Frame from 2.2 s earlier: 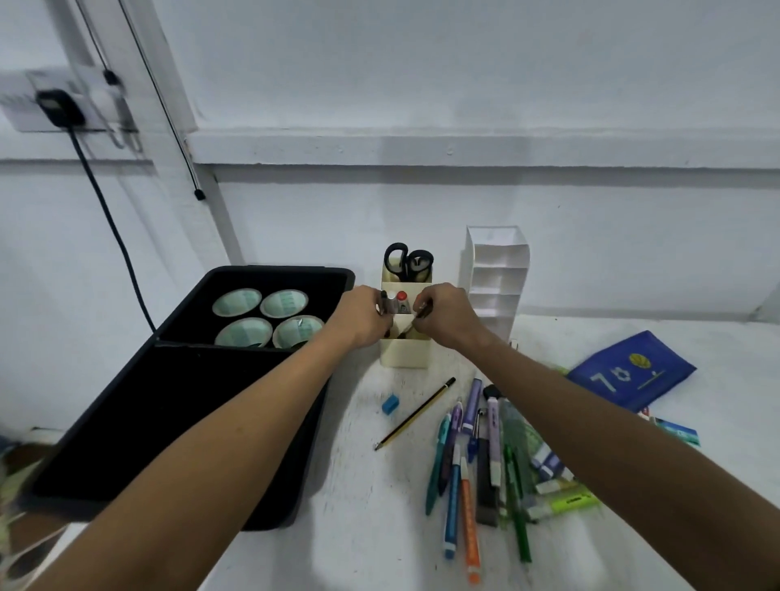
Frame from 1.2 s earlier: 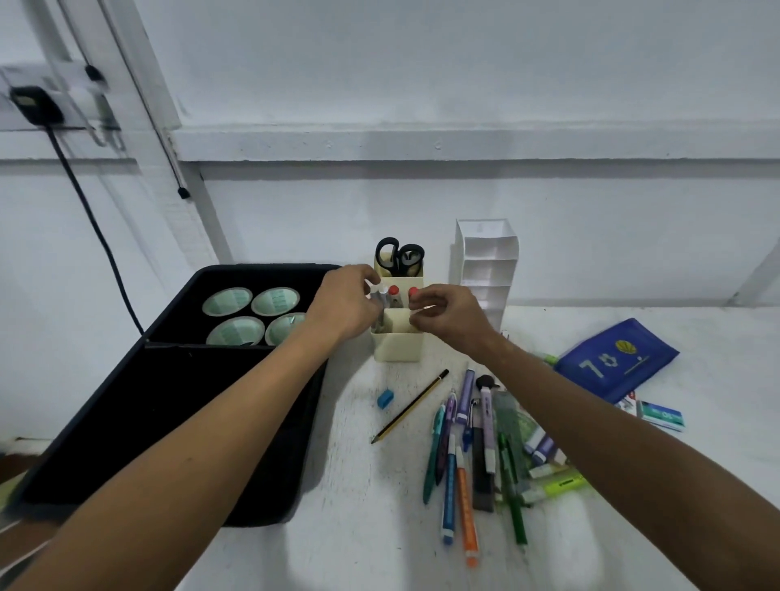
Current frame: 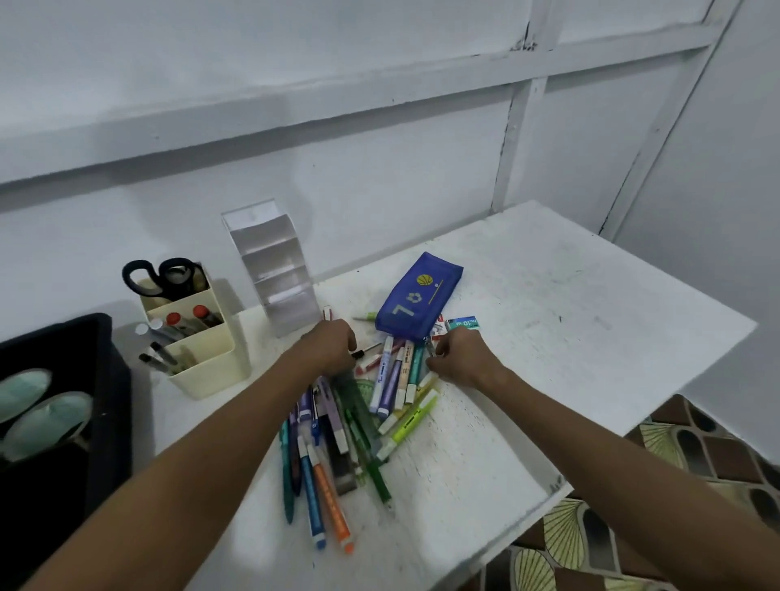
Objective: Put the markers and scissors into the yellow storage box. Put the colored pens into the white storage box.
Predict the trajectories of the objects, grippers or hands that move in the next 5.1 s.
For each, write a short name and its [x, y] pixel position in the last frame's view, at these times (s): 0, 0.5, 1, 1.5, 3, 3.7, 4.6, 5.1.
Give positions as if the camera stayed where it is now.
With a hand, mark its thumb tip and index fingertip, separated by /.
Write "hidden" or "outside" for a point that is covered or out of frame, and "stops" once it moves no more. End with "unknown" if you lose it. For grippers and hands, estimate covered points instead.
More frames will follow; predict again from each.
black-capped pen: [366, 350] [377, 335] [301, 294] [83, 274] [165, 355] [166, 362] hidden hidden
black-capped pen: [431, 350] [439, 324] [363, 312] [211, 309] [196, 349] [187, 355] hidden hidden
left hand: [353, 361]/[352, 349] [351, 341]/[352, 333] [288, 305]/[280, 325] [138, 294]/[134, 302] [173, 372]/[172, 335] [172, 372]/[158, 335] [346, 325]/[341, 306] [400, 316]/[392, 300]
right hand: [431, 361]/[440, 364] [443, 324]/[449, 335] [363, 285]/[362, 297] [208, 285]/[210, 289] [217, 363]/[199, 339] [199, 369]/[190, 342] [395, 310]/[381, 300] [440, 312]/[425, 307]

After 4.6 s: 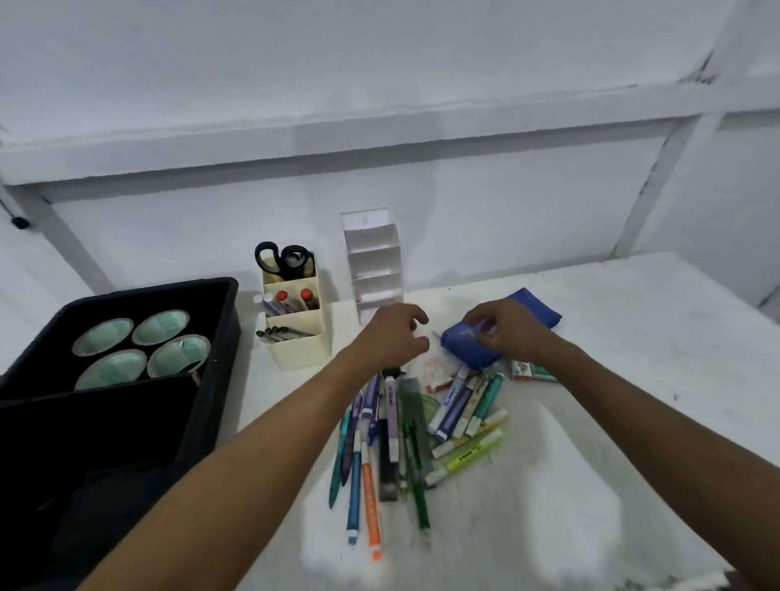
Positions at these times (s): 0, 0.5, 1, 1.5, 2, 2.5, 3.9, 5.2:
blue pencil pouch: [500, 328] [513, 320] [575, 334] [579, 326] stops
purple highlighter: [370, 395] [370, 395] [370, 395] [370, 395] [370, 395] [372, 376] [347, 239] [354, 251]
pink highlighter: [410, 340] [410, 340] [410, 340] [410, 340] [410, 340] [411, 342] [393, 238] [365, 248]
left hand: [427, 339]/[426, 319] [484, 344]/[478, 326] [501, 348]/[507, 341] [410, 345]/[413, 335] [377, 379]/[366, 381] [382, 378]/[366, 389] [338, 239]/[338, 238] [352, 249]/[357, 250]
right hand: [479, 336]/[467, 324] [528, 351]/[512, 342] [634, 362]/[607, 355] [498, 343]/[486, 336] [435, 351]/[428, 341] [406, 344]/[419, 344] [380, 246]/[382, 238] [367, 246]/[350, 246]

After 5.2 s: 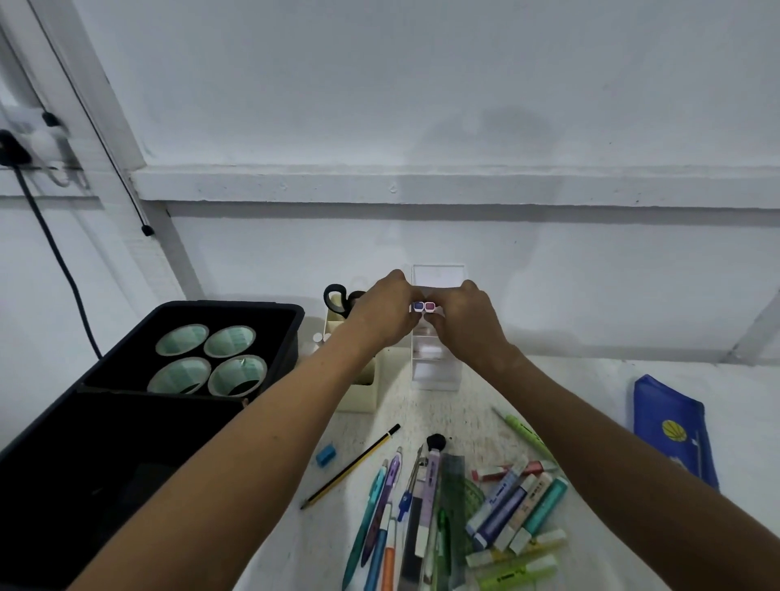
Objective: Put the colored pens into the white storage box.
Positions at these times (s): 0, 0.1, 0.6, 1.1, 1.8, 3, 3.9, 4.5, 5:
blue highlighter: [377, 556] [377, 556] [377, 556] [377, 556] [361, 582] [355, 469] [448, 287] [444, 293] [441, 306]
lilac highlighter: [428, 501] [428, 501] [428, 501] [428, 501] [439, 505] [429, 434] [483, 288] [465, 302] [453, 306]
left hand: [417, 306]/[421, 306] [417, 303]/[420, 304] [414, 326]/[418, 291] [382, 484]/[372, 461] [390, 527]/[384, 516] [383, 397]/[384, 385] [433, 286]/[426, 285] [456, 299]/[445, 289] [444, 315]/[445, 301]
right hand: [432, 306]/[415, 303] [433, 307]/[416, 302] [440, 322]/[432, 301] [422, 460]/[436, 449] [425, 466]/[429, 457] [433, 425]/[434, 399] [487, 294]/[489, 285] [461, 305]/[461, 301] [449, 306]/[441, 294]

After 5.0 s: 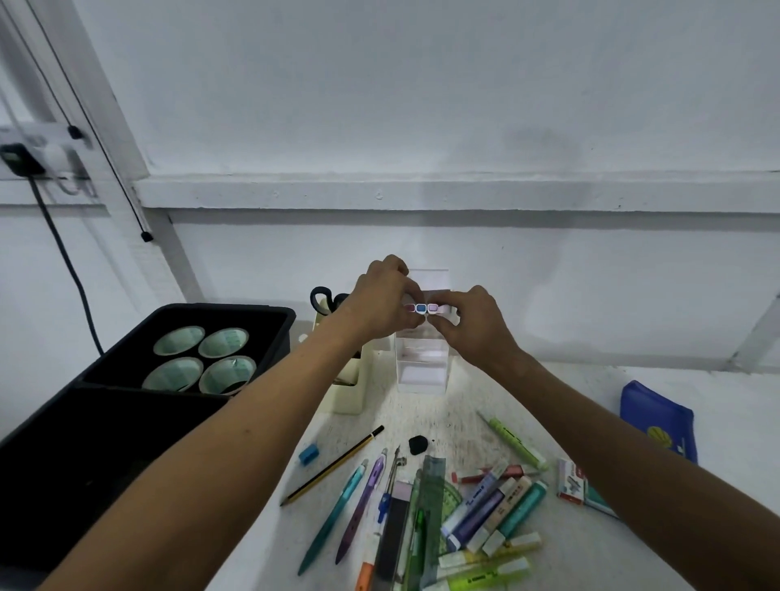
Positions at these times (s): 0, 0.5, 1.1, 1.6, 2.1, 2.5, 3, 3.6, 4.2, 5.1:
orange highlighter: [366, 575] [366, 575] [366, 575] [366, 575] outside [362, 508] [390, 367] [387, 333] [400, 333] [401, 338]
teal highlighter: [517, 515] [517, 515] [517, 515] [509, 526] [502, 536] [467, 459] [455, 412] [440, 347] [429, 337] [412, 337]
left hand: [423, 317]/[425, 304] [422, 313]/[424, 303] [397, 373]/[398, 332] outside outside [358, 560]/[348, 537] [373, 385]/[366, 381] [375, 331]/[369, 340] [402, 329]/[395, 330] [400, 339]/[402, 335]
right hand: [428, 309]/[421, 297] [432, 311]/[418, 298] [438, 362]/[437, 336] [472, 550]/[462, 513] [494, 545]/[476, 527] [469, 455]/[457, 447] [441, 418]/[440, 394] [450, 360]/[446, 348] [422, 344]/[426, 338] [412, 339]/[404, 328]

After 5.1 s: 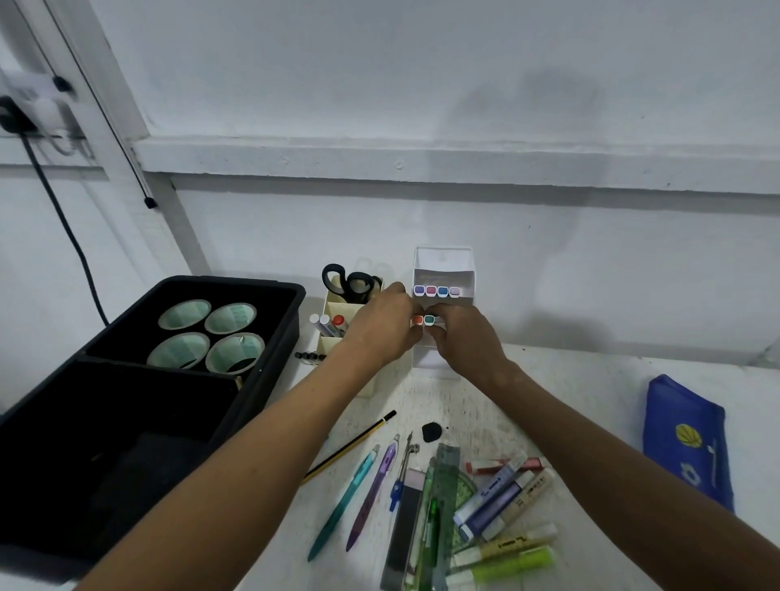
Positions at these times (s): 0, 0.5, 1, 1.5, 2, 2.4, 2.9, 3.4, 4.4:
pale blue highlighter: [490, 489] [490, 489] [490, 489] [490, 489] [467, 500] [471, 472] [430, 373] [425, 309] [442, 318]
dark violet highlighter: [495, 506] [495, 506] [495, 506] [488, 510] [482, 518] [477, 515] [491, 386] [478, 322] [460, 321]
left hand: [417, 323]/[419, 318] [419, 321]/[419, 309] [436, 396]/[435, 363] [476, 502]/[462, 501] [468, 518]/[457, 527] [446, 479]/[445, 485] [426, 369]/[419, 359] [431, 309]/[432, 290] [450, 319]/[455, 315]
right hand: [430, 322]/[421, 311] [432, 326]/[423, 311] [467, 395]/[462, 371] [498, 521]/[488, 503] [493, 523]/[476, 509] [494, 516]/[471, 502] [472, 393]/[488, 414] [479, 320]/[479, 296] [457, 326]/[449, 312]

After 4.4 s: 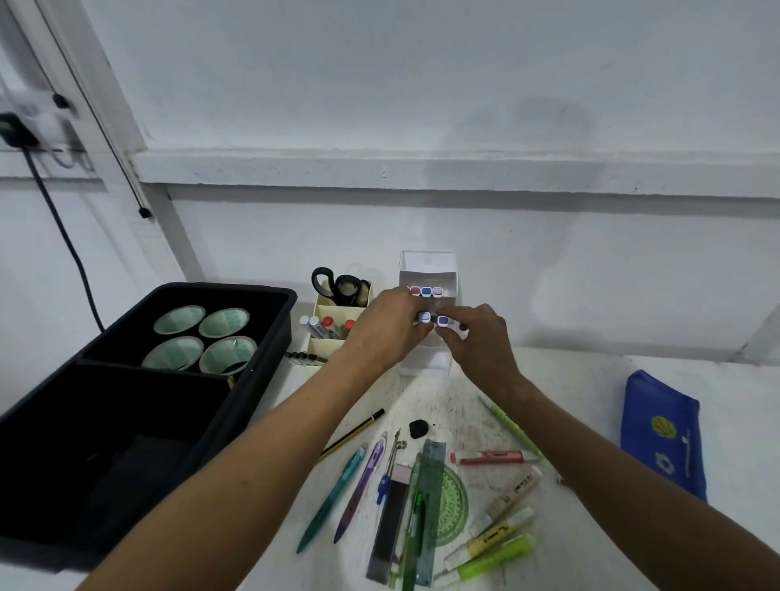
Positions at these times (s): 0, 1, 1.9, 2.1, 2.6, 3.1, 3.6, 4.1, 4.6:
coral red highlighter: [492, 457] [492, 457] [492, 457] [492, 457] [501, 459] [417, 374] [402, 336] stops
light green highlighter: [511, 426] [511, 426] [511, 426] [511, 426] [510, 422] [470, 371] [430, 344] stops
left hand: [433, 318]/[438, 314] [419, 319]/[421, 327] [463, 444]/[462, 414] [476, 462]/[467, 431] [469, 458]/[454, 455] [405, 369]/[401, 354] [397, 336]/[399, 319] [397, 342]/[402, 334] [403, 344]/[406, 338]
right hand: [440, 325]/[433, 312] [441, 329]/[430, 318] [556, 430]/[547, 418] [548, 455]/[547, 434] [536, 441]/[543, 453] [486, 371]/[485, 357] [438, 354]/[435, 336] [422, 349]/[417, 333] [426, 346]/[424, 331]

